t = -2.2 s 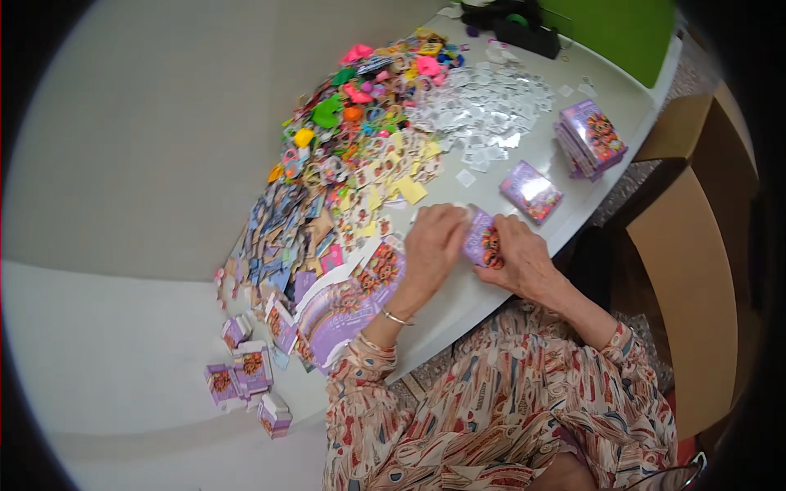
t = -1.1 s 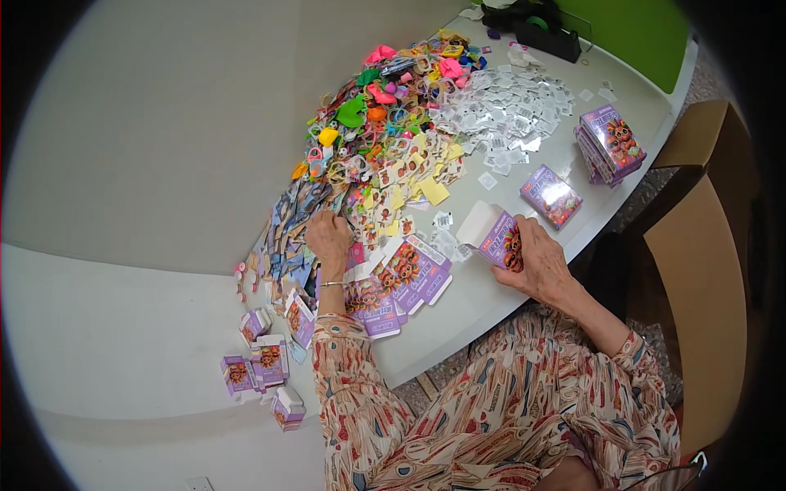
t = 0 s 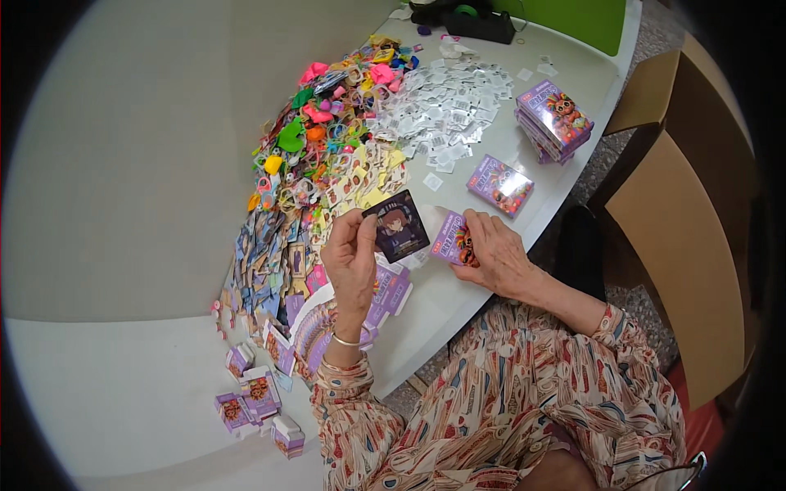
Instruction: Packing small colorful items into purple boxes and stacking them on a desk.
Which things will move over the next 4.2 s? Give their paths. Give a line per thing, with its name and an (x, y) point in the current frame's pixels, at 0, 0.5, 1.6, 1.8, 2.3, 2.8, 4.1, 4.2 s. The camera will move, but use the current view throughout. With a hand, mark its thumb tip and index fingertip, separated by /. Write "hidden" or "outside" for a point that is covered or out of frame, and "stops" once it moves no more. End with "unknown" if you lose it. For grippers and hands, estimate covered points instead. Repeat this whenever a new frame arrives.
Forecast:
dark character card: (397, 226) (437, 215) (456, 227) (455, 227) (453, 228) (439, 227) (451, 230) (454, 227)
left hand: (369, 219)/(369, 214) (418, 230)/(412, 217) (312, 218)/(304, 215) (317, 220)/(310, 215) (313, 212)/(306, 206) (420, 226)/(423, 210) (450, 242)/(439, 212) (448, 238)/(433, 208)

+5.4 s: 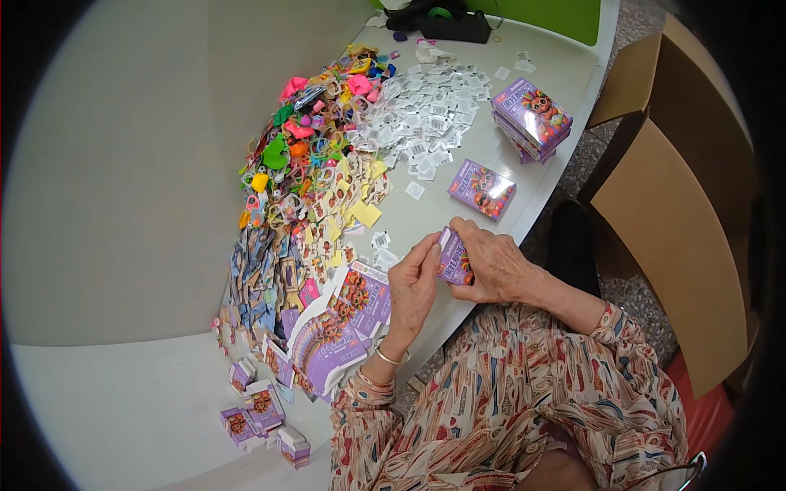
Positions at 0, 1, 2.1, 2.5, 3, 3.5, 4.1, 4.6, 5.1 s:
purple printed box: (456, 258) (468, 185) (484, 183) stops
purple printed box: (365, 293) (367, 293) (407, 259) (432, 256) (466, 276) (466, 266) (467, 275) (465, 278) (454, 273)
left hand: (437, 250)/(438, 233) (393, 303)/(347, 265) (394, 274)/(366, 250) (412, 273)/(398, 248) (442, 294)/(434, 239) (455, 276)/(441, 234) (443, 266)/(447, 249) (445, 275)/(445, 253) (443, 276)/(444, 262)
right hand: (458, 283)/(456, 220) (466, 215)/(469, 152) (419, 290)/(427, 227) (435, 293)/(444, 244) (466, 309)/(463, 266) (469, 292)/(464, 254) (476, 302)/(476, 264) (479, 306)/(478, 259) (472, 305)/(470, 230)

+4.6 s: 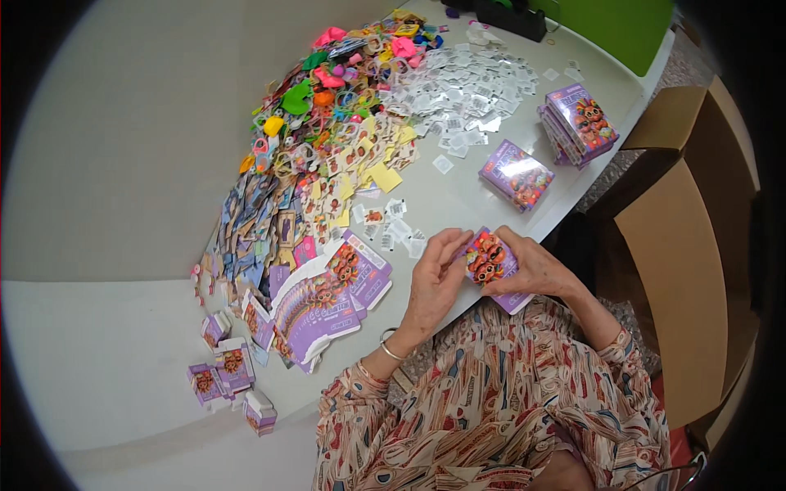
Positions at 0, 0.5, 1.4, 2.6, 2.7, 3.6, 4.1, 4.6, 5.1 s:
purple printed box: (493, 264) (488, 254) (481, 249) (486, 267) (488, 271) (478, 254) (486, 258) (462, 245) (492, 259)
white barcode label: hidden hidden (398, 209) hidden hidden (476, 259) (479, 263) hidden hidden
left hand: (459, 257)/(462, 235) (457, 258)/(459, 244) (399, 230)/(396, 223) (374, 175)/(378, 164) (369, 176)/(371, 164) (400, 260)/(399, 249) (403, 257)/(401, 245) (385, 248)/(380, 230) (391, 256)/(388, 241)
right hand: (488, 296)/(493, 248) (481, 294)/(497, 217) (485, 280)/(495, 221) (471, 288)/(489, 231) (473, 287)/(491, 234) (475, 280)/(489, 221) (478, 282)/(488, 227) (461, 266)/(484, 249) (495, 272)/(531, 249)

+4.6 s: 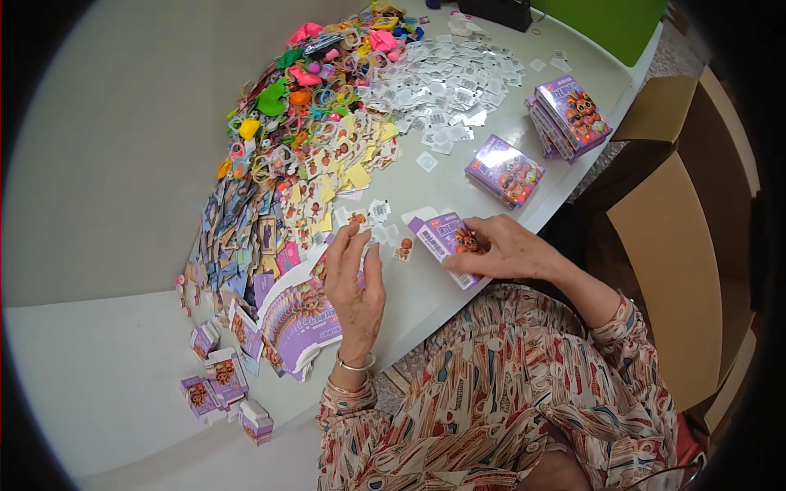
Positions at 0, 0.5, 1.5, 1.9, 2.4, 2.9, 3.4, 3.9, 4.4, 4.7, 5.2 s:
purple printed box: (451, 244) (482, 257) (505, 254) (511, 259) (514, 253) (506, 257) (502, 272) (475, 254) (463, 248) (463, 238) (461, 229)
white barcode label: hidden hidden (474, 245) (485, 260) (488, 252) hidden hidden hidden hidden hidden hidden
small cartoon sticker: (404, 249) (404, 249) (404, 249) (404, 249) (404, 249) (405, 242) (405, 243) (448, 249) hidden hidden hidden
left hand: (370, 251)/(365, 233) (377, 260)/(373, 244) (445, 243)/(437, 226) (444, 233)/(441, 222) (371, 236)/(366, 226) (407, 254)/(401, 241) (401, 249)/(404, 232) (423, 257)/(428, 243) (350, 172)/(347, 170) (286, 148)/(278, 148) (278, 156)/(273, 164)
right hand: (450, 267)/(474, 247) (486, 272)/(522, 245) (520, 290)/(520, 228) (524, 294)/(526, 229) (520, 290)/(527, 223) (505, 286)/(519, 224) (492, 291)/(514, 238) (475, 277)/(492, 222) (464, 271)/(478, 218) (465, 260)/(482, 209) (459, 249)/(477, 202)

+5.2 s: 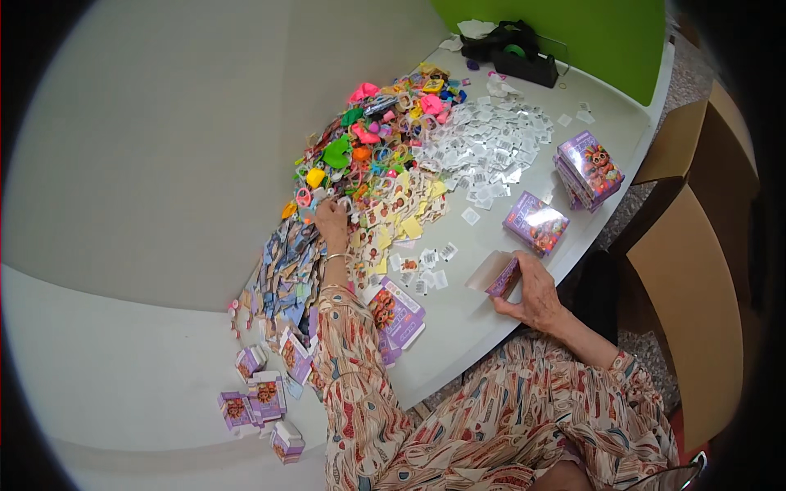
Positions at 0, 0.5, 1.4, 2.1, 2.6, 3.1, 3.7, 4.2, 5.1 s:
purple card: hidden hidden (411, 233) (485, 254) (497, 266) (505, 274) (491, 273) stops
left hand: (345, 201)/(340, 208) (321, 255)/(312, 256) (389, 242)/(385, 237) (466, 272)/(465, 256) (399, 270)/(398, 262) (423, 293)/(417, 285) (363, 214)/(356, 210) (363, 199)/(355, 196) (365, 199)/(356, 201)

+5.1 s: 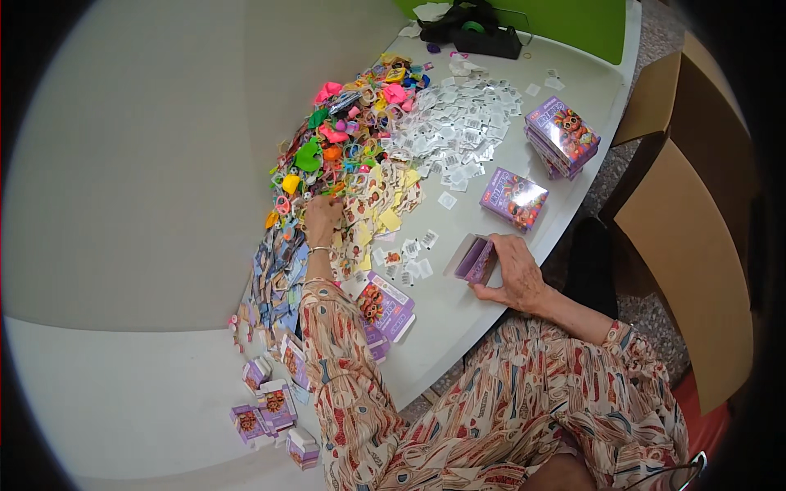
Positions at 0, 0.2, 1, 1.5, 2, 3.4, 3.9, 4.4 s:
left hand: (339, 201)/(332, 204) (349, 198)/(341, 206) (437, 252)/(441, 237) (449, 246)/(449, 230) (464, 235)/(460, 228) (458, 262)/(454, 244) (462, 265)/(457, 248) (461, 279)/(462, 255)
right hand: (478, 286)/(490, 237) (480, 285)/(493, 236) (475, 285)/(487, 238) (474, 285)/(487, 234) (475, 285)/(487, 234) (471, 286)/(468, 237) (472, 287)/(475, 234) (476, 297)/(480, 240)

